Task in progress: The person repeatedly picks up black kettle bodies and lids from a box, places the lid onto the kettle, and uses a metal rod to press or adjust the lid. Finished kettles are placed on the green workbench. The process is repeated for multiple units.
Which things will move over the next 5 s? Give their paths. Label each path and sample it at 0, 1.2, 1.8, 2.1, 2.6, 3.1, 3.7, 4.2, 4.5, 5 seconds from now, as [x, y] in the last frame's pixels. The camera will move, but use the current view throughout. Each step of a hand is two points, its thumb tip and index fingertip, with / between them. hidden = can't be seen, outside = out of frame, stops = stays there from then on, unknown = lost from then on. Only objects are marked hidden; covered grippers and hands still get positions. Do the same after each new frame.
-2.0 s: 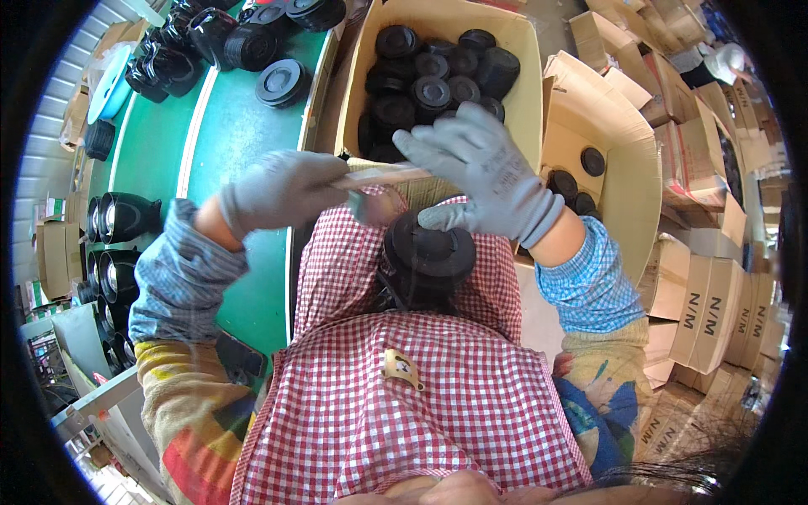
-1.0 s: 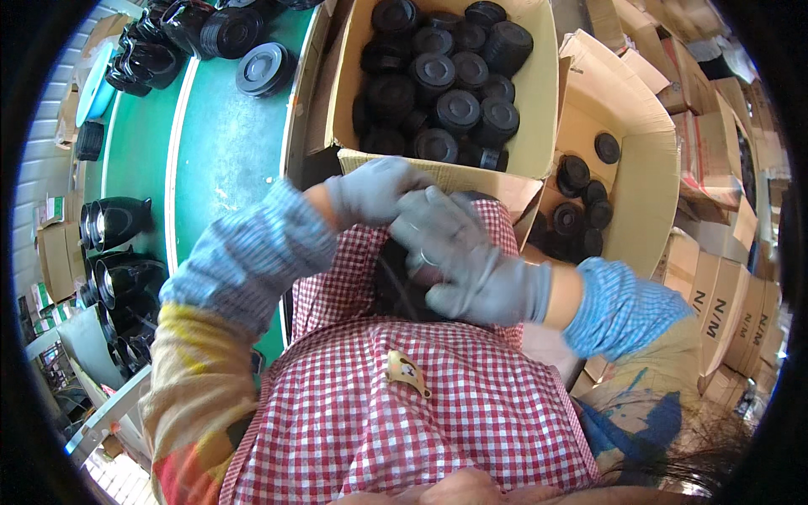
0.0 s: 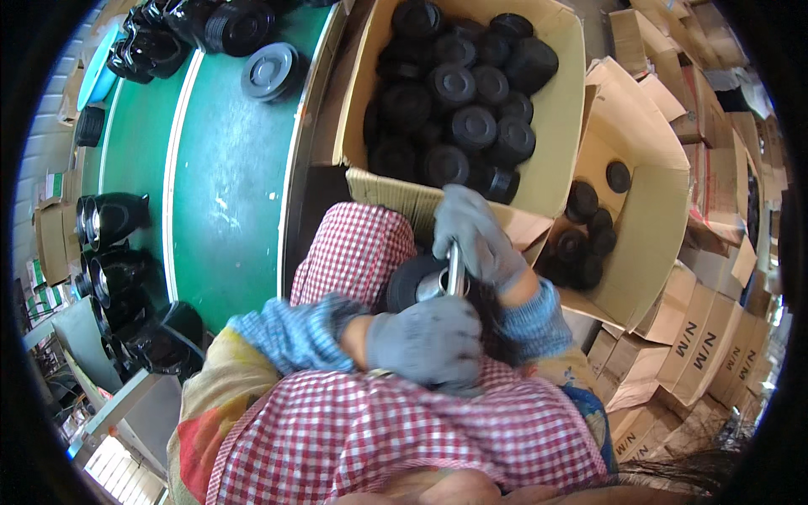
metal T-handle tool: [448, 278] [480, 180] [457, 165] [399, 161] [444, 206] [434, 216] [434, 301] [422, 321] [444, 307] [500, 271]
black kettle with lid: [423, 288] [414, 278] [408, 294] [397, 301] [410, 323] [404, 334] stops
left hand: [470, 391]/[460, 377] [373, 332]/[375, 326] [374, 300]/[400, 253] [365, 289]/[387, 247] [433, 254]/[446, 246] [396, 224]/[407, 206] [406, 272]/[423, 251] [448, 253]/[441, 246] [465, 249]/[458, 240] [331, 233]/[335, 210]
right hand: [443, 246]/[444, 247] [511, 212]/[502, 212] [495, 196]/[487, 196] [449, 188]/[447, 179] [457, 255]/[448, 240] [481, 261]/[470, 242] [459, 334]/[486, 319] [430, 370]/[400, 307] [399, 376]/[357, 318] [559, 259]/[523, 270]

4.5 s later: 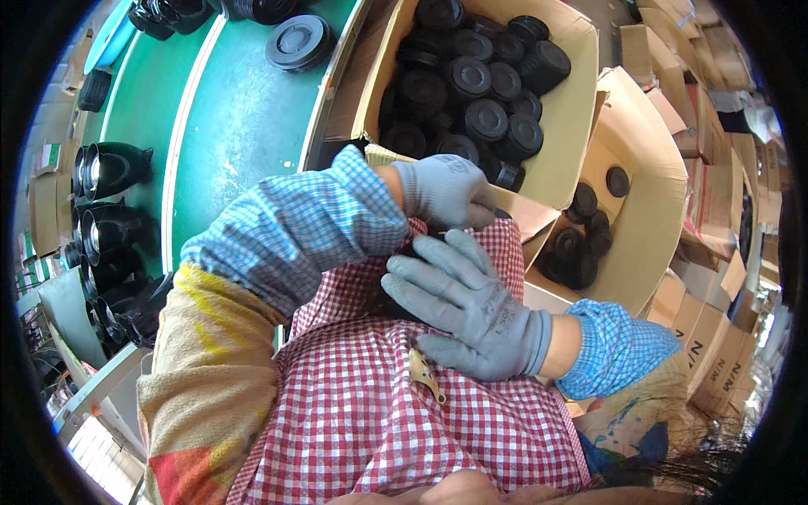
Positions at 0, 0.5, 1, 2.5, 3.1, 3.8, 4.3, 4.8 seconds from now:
metal T-handle tool: [479, 270] [539, 226] hidden [250, 148] stops
black kettle with lid: [407, 293] [407, 293] [335, 243] [150, 50] stops
black kettle body: [116, 169] [116, 169] [116, 169] [107, 167] [405, 274] [461, 294] [466, 282] [463, 339]
round black lid: [298, 42] [298, 42] [298, 42] [298, 42] [298, 42] [298, 42] [299, 36] [516, 270]
left hand: [486, 226]/[477, 218] [356, 198]/[365, 173] [304, 249]/[306, 233] [126, 163]/[109, 159] [440, 326]/[435, 299] [335, 117]/[330, 92] [305, 59]/[296, 34] [463, 262]/[489, 223]
right hand: [422, 346]/[385, 282] [586, 231]/[548, 244] [468, 110]/[463, 143] [440, 212]/[432, 200] [466, 226]/[456, 175] [478, 267]/[471, 236] [490, 269]/[492, 232] [574, 258]/[516, 231]

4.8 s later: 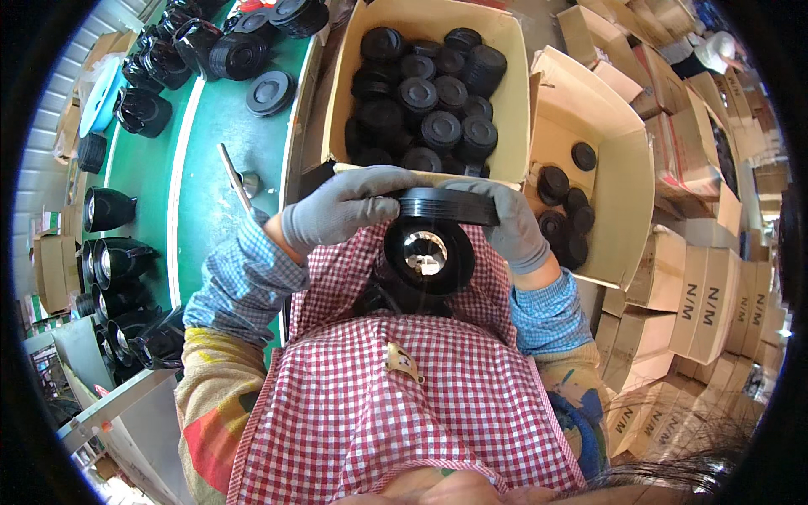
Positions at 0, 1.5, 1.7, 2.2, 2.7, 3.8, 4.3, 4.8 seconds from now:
round black lid: [444, 206] [430, 263] [435, 265] [437, 265] [457, 260] [433, 244] stops
left hand: [399, 210]/[424, 185] [422, 255]/[438, 246] [422, 290]/[440, 244] [426, 254]/[440, 242] [444, 317]/[460, 224] [406, 213]/[399, 172] [438, 233]/[465, 213] [231, 154]/[259, 115]
right hand: [504, 192]/[454, 190] [458, 260]/[445, 257] [459, 273]/[444, 251] [454, 282]/[441, 245] [472, 222]/[467, 185] [441, 348]/[414, 269] [464, 283]/[433, 216] [474, 212]/[468, 163]

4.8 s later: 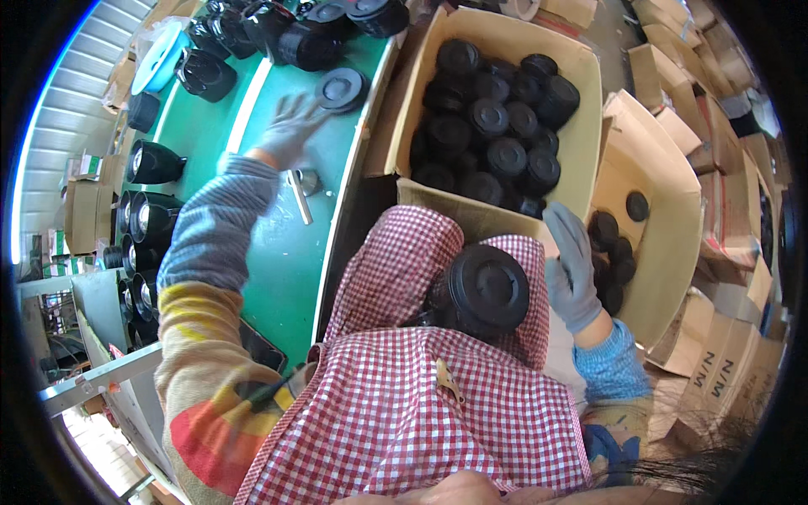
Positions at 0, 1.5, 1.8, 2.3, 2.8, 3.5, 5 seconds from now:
metal T-handle tool: [300, 192] [511, 281] [505, 281] [508, 279] [532, 288] [507, 256] [315, 162]
black kettle body: [473, 298] [473, 298] [473, 298] [473, 298] [473, 298] [473, 298] [213, 98]
round black lid: [490, 288] [496, 288] [496, 301] [490, 297] [506, 298] [474, 264] hidden
left hand: [295, 147]/[330, 113] [470, 311]/[486, 264] [477, 294]/[498, 254] [488, 255]/[483, 249] [508, 267]/[533, 244] [539, 364]/[534, 345] [213, 110]/[219, 115]
right hand: [540, 267]/[543, 215] [518, 287]/[491, 256] [511, 284]/[490, 250] [526, 317]/[501, 238] [599, 259]/[514, 213] [525, 221]/[501, 249] [353, 172]/[352, 152]

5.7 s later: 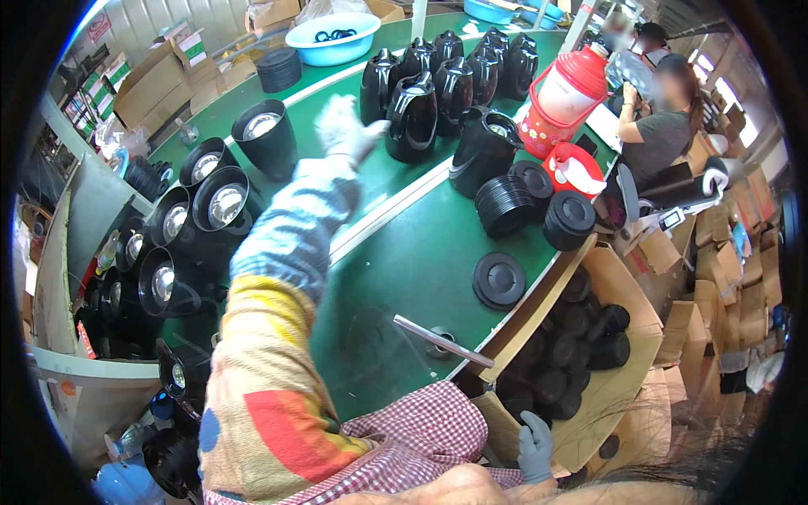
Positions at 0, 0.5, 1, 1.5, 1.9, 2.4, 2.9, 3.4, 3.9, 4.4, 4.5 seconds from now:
black kettle body: [266, 138] [272, 135] [537, 456] [481, 503] outside [486, 497] [502, 497] outside stops
round black lid: [499, 279] [499, 279] [499, 279] [499, 279] [499, 279] [499, 279] [501, 277] [527, 304] outside outside outside
left hand: [382, 123]/[348, 101] [290, 135]/[288, 115] [482, 449]/[499, 451] [468, 464]/[495, 473] outside/[502, 488] [506, 478]/[526, 474] [505, 298]/[498, 261] [499, 313]/[509, 293] [543, 494]/[549, 489] [527, 500]/[529, 497] [526, 500]/[528, 497]
right hand: [521, 432]/[523, 418] [535, 444]/[533, 433] [580, 494]/[602, 451] outside outside/[545, 479] outside outside/[509, 486] [590, 471]/[602, 447] outside/[538, 500] outside outside

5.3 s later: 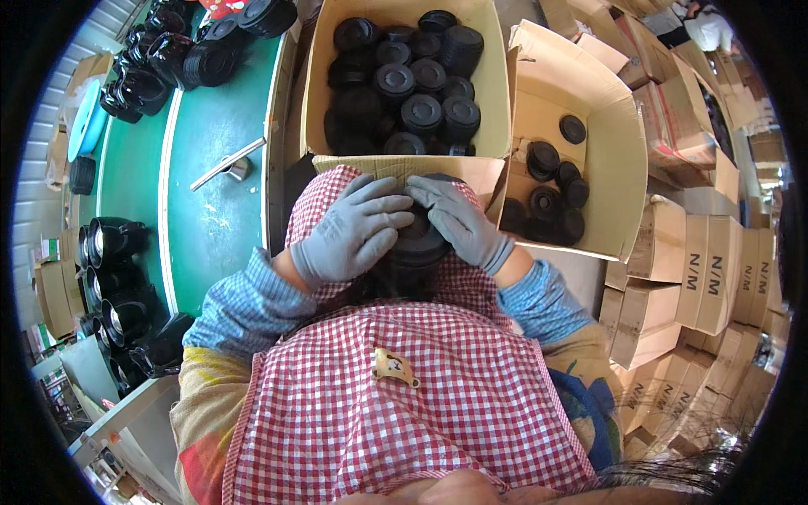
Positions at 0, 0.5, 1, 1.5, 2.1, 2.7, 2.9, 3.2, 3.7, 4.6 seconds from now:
black kettle body: [407, 263] [407, 263] [407, 263] [407, 263] [407, 263] [405, 255] [401, 267] [415, 254] [349, 245] [377, 297]
round black lid: [417, 227] [407, 244] [384, 238] [392, 222] [403, 201] [424, 223] [419, 251] [445, 242] hidden hidden
left hand: [394, 240]/[411, 220] [399, 255]/[422, 232] [404, 194]/[418, 184] [439, 179]/[441, 177] [419, 197]/[437, 197] [386, 217]/[400, 212] [393, 224]/[411, 220] [403, 271]/[416, 218] [260, 207]/[298, 188] [247, 268]/[298, 198]
right hand: [432, 214]/[411, 193] [373, 256]/[366, 175] [380, 269]/[344, 213] [372, 309]/[330, 241] [435, 248]/[391, 196] [460, 200]/[454, 104] [395, 240]/[389, 168] [467, 183]/[465, 127] [405, 309]/[458, 198] [439, 313]/[513, 228]

